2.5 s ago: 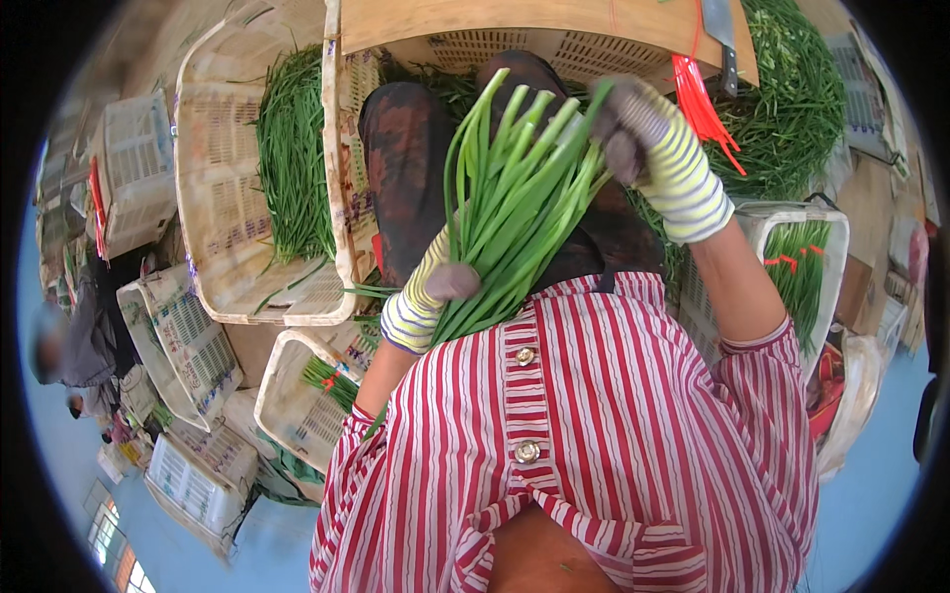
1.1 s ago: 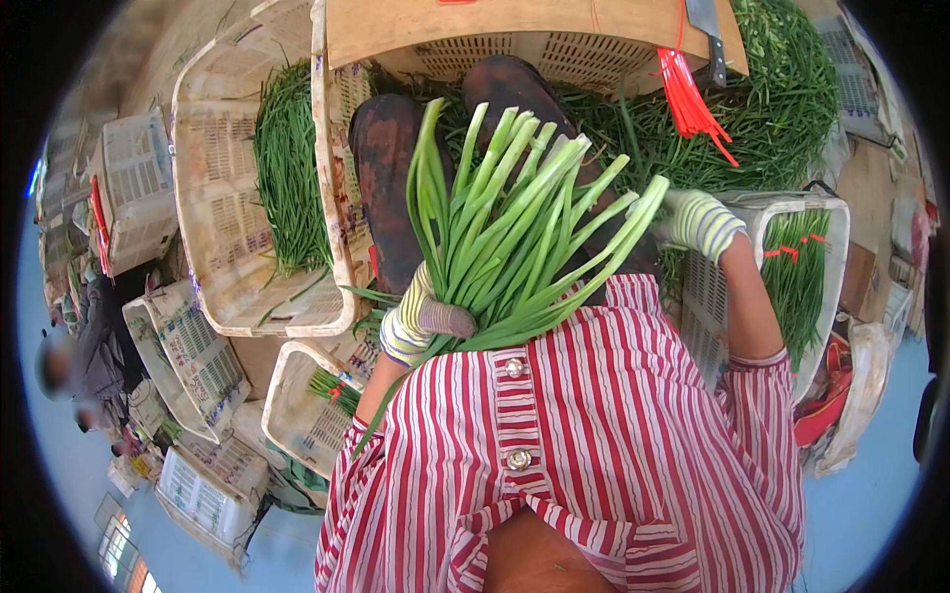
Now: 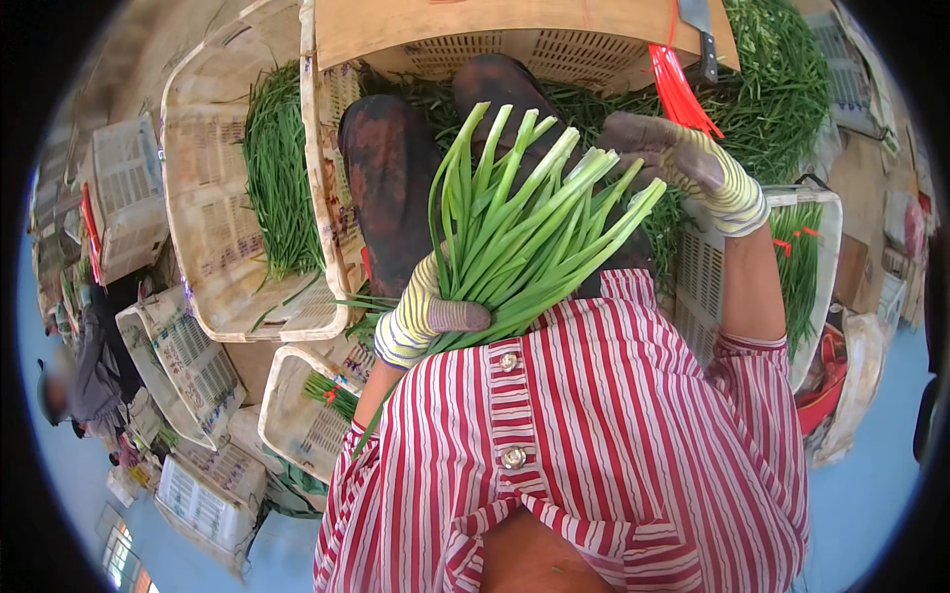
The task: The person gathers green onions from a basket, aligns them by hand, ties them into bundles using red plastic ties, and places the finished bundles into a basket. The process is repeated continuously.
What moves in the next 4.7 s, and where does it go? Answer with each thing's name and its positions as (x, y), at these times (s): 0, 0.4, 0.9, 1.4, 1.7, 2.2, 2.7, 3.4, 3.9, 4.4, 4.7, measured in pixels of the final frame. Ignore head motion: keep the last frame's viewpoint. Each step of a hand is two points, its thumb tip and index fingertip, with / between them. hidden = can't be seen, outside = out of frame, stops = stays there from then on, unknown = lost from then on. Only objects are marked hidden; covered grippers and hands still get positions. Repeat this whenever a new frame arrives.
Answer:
bunch of green onions: (512, 245) (512, 244) (527, 252) (537, 251) (522, 251) (517, 245) (510, 244) (516, 245) (514, 245) (492, 212) (461, 225)
left hand: (488, 323)/(497, 237) (488, 319)/(499, 238) (506, 325)/(513, 241) (504, 329)/(504, 232) (494, 332)/(500, 233) (503, 321)/(496, 225) (481, 313)/(487, 226) (479, 318)/(495, 230) (498, 330)/(498, 226) (505, 297)/(503, 219) (496, 282)/(505, 219)
right hand: (668, 167)/(613, 120) (660, 95)/(644, 77) (621, 180)/(603, 174) (609, 133)/(591, 142) (686, 197)/(686, 177) (589, 219)/(555, 188) (600, 170)/(577, 136) (618, 187)/(609, 182) (717, 212)/(723, 207) (510, 214)/(469, 157) (418, 194)/(399, 167)

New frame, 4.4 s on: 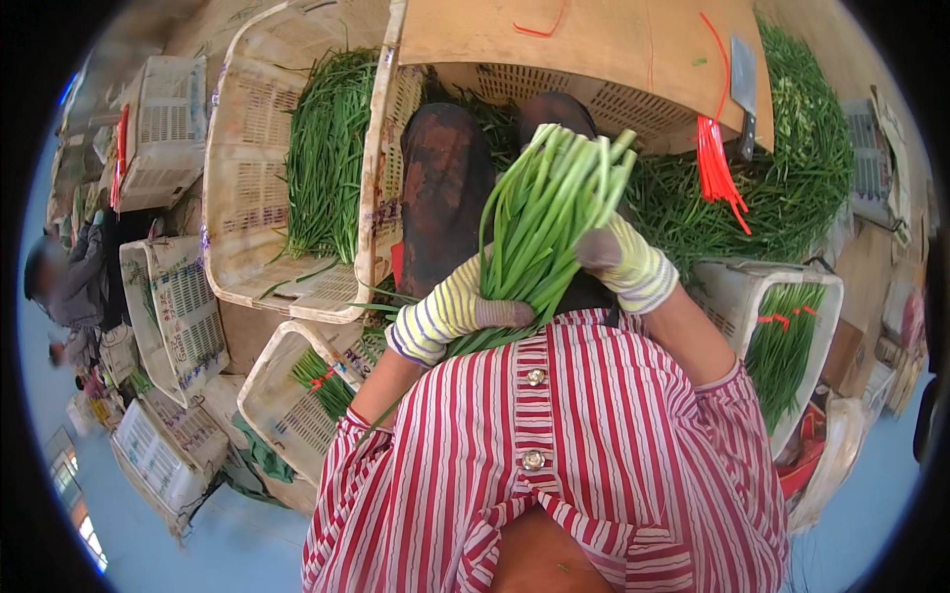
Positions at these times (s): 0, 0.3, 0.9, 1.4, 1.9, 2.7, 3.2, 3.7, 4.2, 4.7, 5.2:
bunch of green onions: (537, 237) (512, 241) (470, 267) (397, 290) (255, 237) (438, 15) (631, 22) (646, 41) (621, 6) stops
left hand: (534, 318)/(543, 246) (526, 304)/(543, 247) (524, 163)/(522, 130) (421, 137)/(407, 76) (173, 154)/(158, 121) unknown
right hand: (557, 242)/(524, 182) (484, 201)/(466, 173) (480, 238)/(451, 198) (304, 158)/(225, 113) (449, 218)/(439, 197) outside (604, 5)/outside (612, 32)/outside (544, 4)/outside (371, 138)/(358, 127) (375, 139)/(365, 127)

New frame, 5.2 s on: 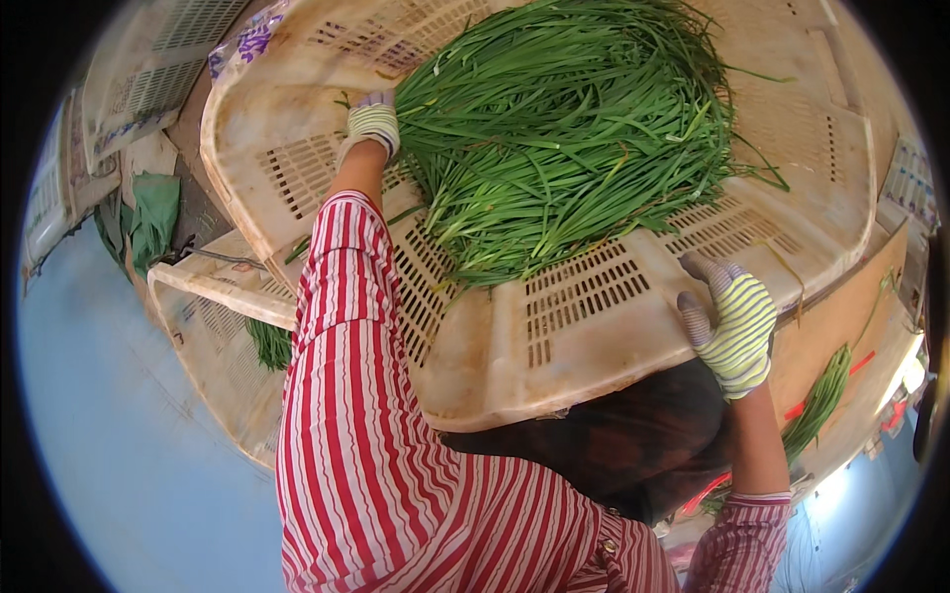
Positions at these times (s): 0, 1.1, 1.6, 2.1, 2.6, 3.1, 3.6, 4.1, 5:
bunch of green onions: (497, 89) (528, 113) (557, 125) (728, 75) (735, 233) (858, 347) (921, 357) (798, 556) outside
left hand: (386, 120)/(388, 94) (539, 198)/(541, 186) (545, 259)/(538, 204) (548, 223)/(524, 171) (725, 462)/(742, 408) (883, 383)/(899, 298) (873, 413)/(889, 395) unknown
right hand: (686, 295)/(695, 261) (508, 169)/(515, 164) (547, 194)/(551, 197) (821, 204)/(836, 135) (804, 337)/(831, 296) (797, 406)/(854, 394) (806, 421)/(879, 365) (830, 493)/(826, 508) (751, 564)/(741, 567)

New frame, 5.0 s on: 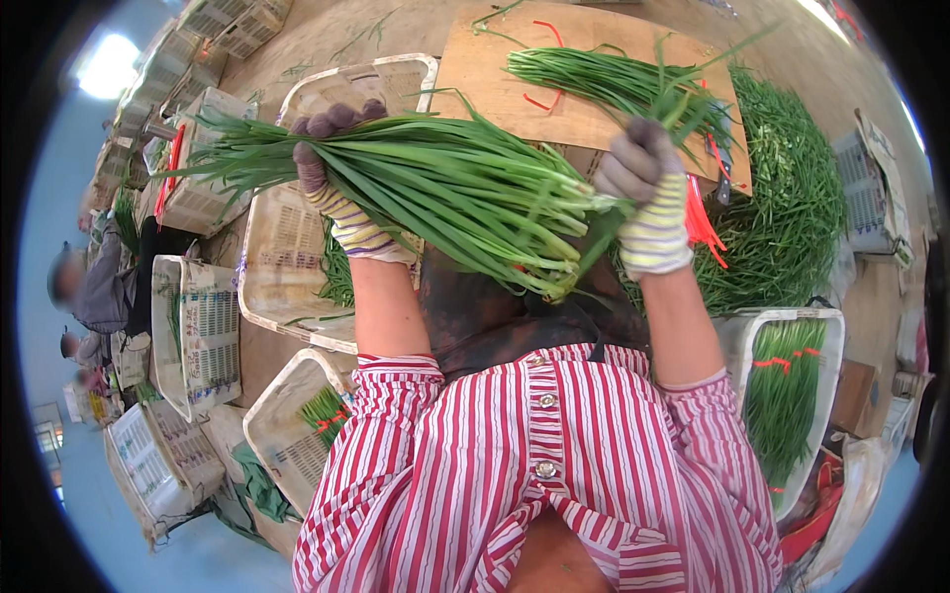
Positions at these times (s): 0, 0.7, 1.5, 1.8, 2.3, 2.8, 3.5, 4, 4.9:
bunch of green onions: (416, 175) (427, 189) (409, 204) (421, 207) (390, 189) (387, 155) (387, 141) (356, 118) (465, 245)
left hand: (298, 148)/(299, 129) (305, 151)/(309, 131) (278, 156)/(276, 179) (303, 143)/(299, 163) (270, 159)/(291, 143) (273, 144)/(294, 134) (255, 135)/(280, 111) (234, 100)/(269, 73) (470, 317)/(477, 291)
right hand: (654, 122)/(646, 139) (529, 174)/(534, 160) (612, 216)/(608, 198) (601, 261)/(585, 158) (623, 315)/(605, 224) (626, 317)/(619, 329) (587, 282)/(589, 228) (485, 247)/(482, 250) (570, 155)/(461, 137)

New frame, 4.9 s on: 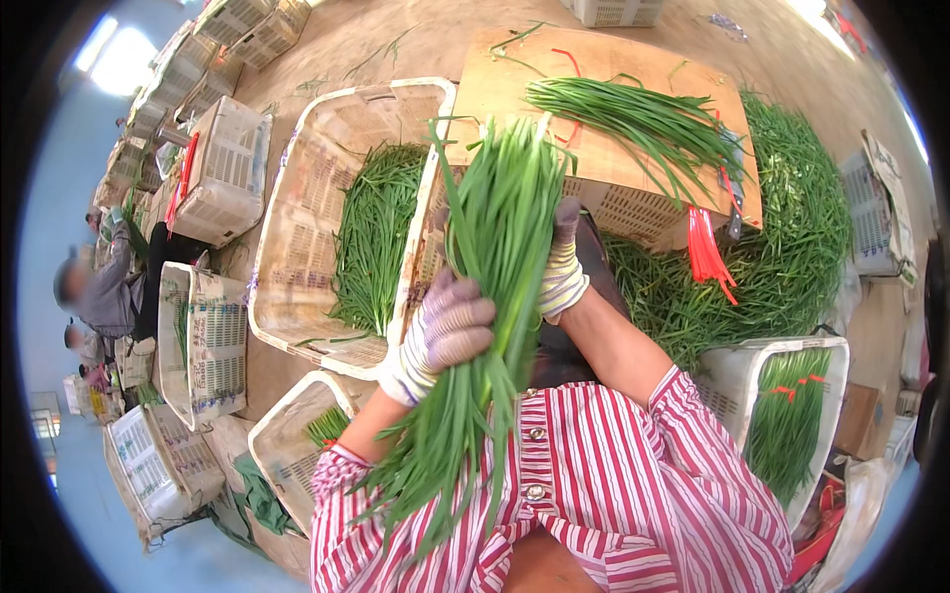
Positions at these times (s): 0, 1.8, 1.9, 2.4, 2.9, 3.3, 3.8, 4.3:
bunch of green onions: (482, 289) (516, 308) (529, 302) (534, 302) (542, 306) (533, 312) (539, 329) (543, 315)
left hand: (485, 357)/(492, 334) (516, 373)/(517, 312) (525, 369)/(531, 309) (532, 363)/(528, 302) (511, 336)/(513, 302) (489, 318)/(498, 302) (538, 371)/(530, 303) (537, 357)/(526, 303)
right hand: (587, 203)/(480, 179) (563, 268)/(553, 204) (582, 286)/(570, 207) (593, 267)/(598, 209) (573, 239)/(573, 225) (689, 245)/(695, 253) (523, 274)/(509, 220) (566, 254)/(545, 206)

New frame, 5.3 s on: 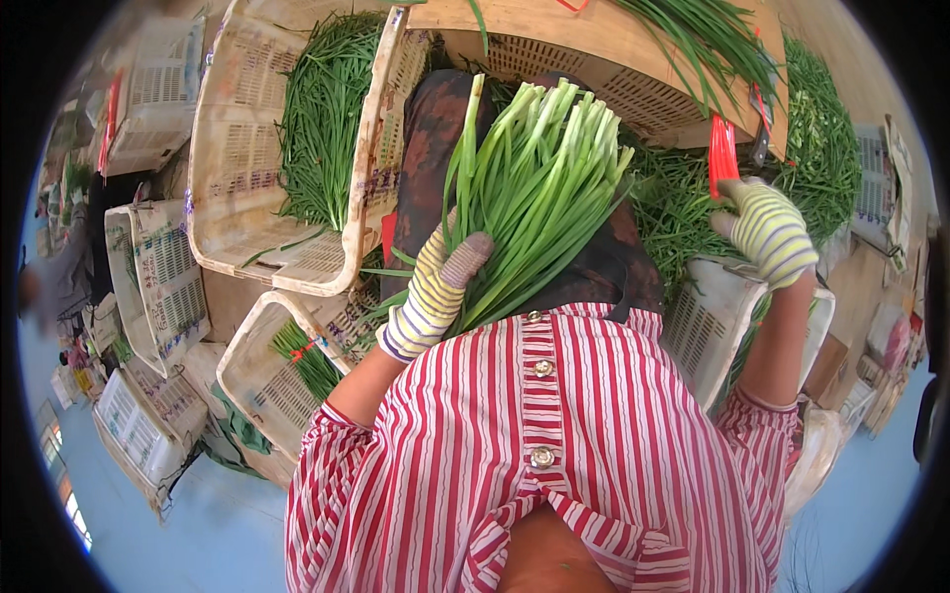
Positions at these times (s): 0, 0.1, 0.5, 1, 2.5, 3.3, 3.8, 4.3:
bunch of green onions: (527, 215) (535, 217) (533, 225) (537, 225) (548, 228) (530, 214) (537, 231) (527, 220)
left hand: (485, 238)/(489, 207) (490, 240)/(494, 207) (504, 258)/(495, 203) (509, 258)/(500, 202) (534, 290)/(514, 213) (481, 244)/(492, 211) (486, 263)/(491, 222) (461, 243)/(472, 216)
right hand: (711, 196)/(713, 178) (697, 191)/(693, 160) (570, 164)/(558, 80) (563, 174)/(549, 107) (588, 146)/(549, 114) (722, 204)/(718, 187) (565, 159)/(533, 122) (690, 129)/(690, 121)

